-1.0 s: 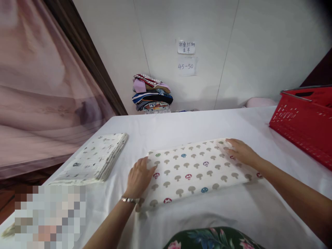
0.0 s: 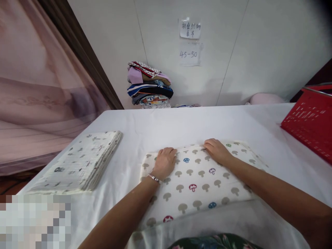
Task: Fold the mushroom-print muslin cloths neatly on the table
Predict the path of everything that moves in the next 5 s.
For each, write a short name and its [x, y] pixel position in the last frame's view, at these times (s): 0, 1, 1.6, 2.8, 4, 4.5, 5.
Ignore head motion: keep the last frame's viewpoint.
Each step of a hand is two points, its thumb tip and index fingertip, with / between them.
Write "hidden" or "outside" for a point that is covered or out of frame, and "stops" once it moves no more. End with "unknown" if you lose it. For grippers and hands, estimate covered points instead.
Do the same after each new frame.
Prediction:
white mushroom-print muslin cloth: [198, 178] [197, 179] [198, 179] [198, 179] [199, 177] [202, 176] [206, 187]
left hand: [175, 157]/[178, 152] [174, 153]/[175, 153] [175, 154]/[176, 152] [176, 151]/[175, 153] [176, 151]/[175, 151] [185, 163]/[187, 152] [186, 163]/[186, 152]
right hand: [206, 148]/[203, 149] [204, 146]/[202, 147] [203, 145]/[202, 147] [202, 144]/[201, 147] [214, 143]/[216, 144] [237, 138]/[239, 142] [230, 148]/[227, 140]

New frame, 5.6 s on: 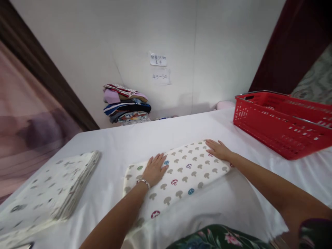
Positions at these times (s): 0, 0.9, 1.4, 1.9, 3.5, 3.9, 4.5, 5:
white mushroom-print muslin cloth: [177, 174] [177, 174] [181, 183] [180, 186] [182, 174] stops
left hand: [167, 166]/[167, 157] [146, 175]/[139, 165] [129, 200]/[123, 196] [125, 215]/[118, 206] [129, 167]/[129, 173] [129, 168]/[129, 177] [134, 191]/[129, 198] [131, 190]/[127, 201]
right hand: [207, 151]/[204, 144] [188, 159]/[186, 150] [188, 158]/[186, 150] [188, 158]/[186, 150] [150, 175]/[151, 163] [155, 171]/[156, 160] [165, 167]/[166, 157] [171, 156]/[169, 158]

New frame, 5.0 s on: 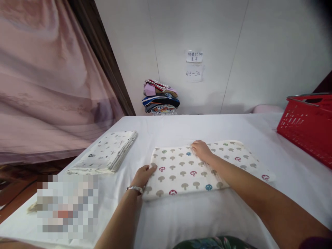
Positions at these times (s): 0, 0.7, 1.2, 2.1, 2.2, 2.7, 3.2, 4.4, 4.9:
white mushroom-print muslin cloth: [201, 167] [202, 168] [203, 168] [203, 168] [203, 168] [201, 167] [201, 167] [213, 162] [230, 161]
left hand: [157, 166]/[153, 173] [156, 166]/[153, 173] [157, 166]/[153, 174] [156, 167]/[154, 174] [156, 166]/[153, 174] [156, 166]/[152, 174] [156, 165]/[151, 174] [201, 137]/[197, 141] [258, 155]/[255, 155]
right hand: [194, 148]/[191, 149] [190, 147]/[188, 147] [179, 150]/[178, 150] [179, 147]/[178, 149] [179, 147]/[178, 149] [170, 157]/[169, 149] [172, 162]/[172, 152] [205, 142]/[195, 140] unknown

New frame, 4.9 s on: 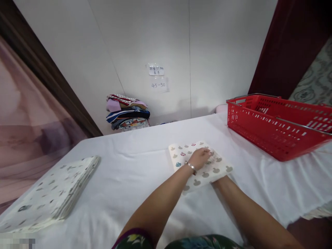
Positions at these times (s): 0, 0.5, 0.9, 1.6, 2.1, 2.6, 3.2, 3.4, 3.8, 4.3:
white mushroom-print muslin cloth: [199, 163] [199, 159] [197, 159] [190, 163] [175, 166] [164, 171] [165, 169] [166, 169] stops
left hand: [211, 154]/[211, 154] [215, 171]/[209, 159] [209, 169]/[205, 161] [174, 159]/[165, 149] [154, 161]/[147, 155] [148, 156]/[145, 149] [183, 189]/[181, 174] [178, 181]/[180, 175] [179, 184]/[181, 178] [185, 190]/[182, 175]

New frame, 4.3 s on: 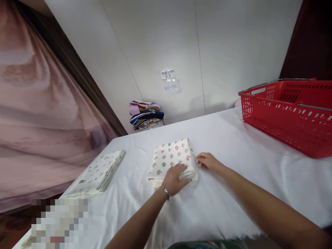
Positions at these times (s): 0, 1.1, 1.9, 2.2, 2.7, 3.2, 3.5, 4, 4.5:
left hand: [189, 179]/[187, 166] [181, 141]/[183, 139] [171, 141]/[170, 144] [170, 141]/[169, 146] [170, 141]/[168, 146] [192, 143]/[186, 141] [184, 143]/[183, 143] [185, 146]/[186, 143] [185, 146]/[185, 144]
right hand: [198, 160]/[196, 160] [188, 144]/[186, 144] [186, 142]/[185, 143] [190, 139]/[189, 141] [191, 140]/[189, 140] [191, 141]/[190, 140] [191, 141]/[188, 140] [192, 141]/[189, 140] [194, 140]/[193, 139]

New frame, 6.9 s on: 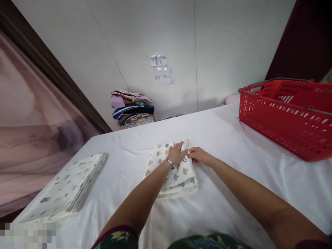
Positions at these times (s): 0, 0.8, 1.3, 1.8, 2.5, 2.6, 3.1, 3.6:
left hand: [186, 149]/[184, 142] [171, 147]/[166, 143] [167, 145]/[166, 145] [161, 144]/[160, 148] [152, 167]/[150, 175] [152, 170]/[151, 175] [151, 179]/[147, 170] [150, 178]/[148, 171]
right hand: [187, 156]/[190, 156] [188, 145]/[186, 144] [190, 143]/[188, 144] [188, 140]/[185, 140] [188, 143]/[185, 141] [188, 145]/[184, 140] [189, 142]/[188, 140] [189, 157]/[191, 160]

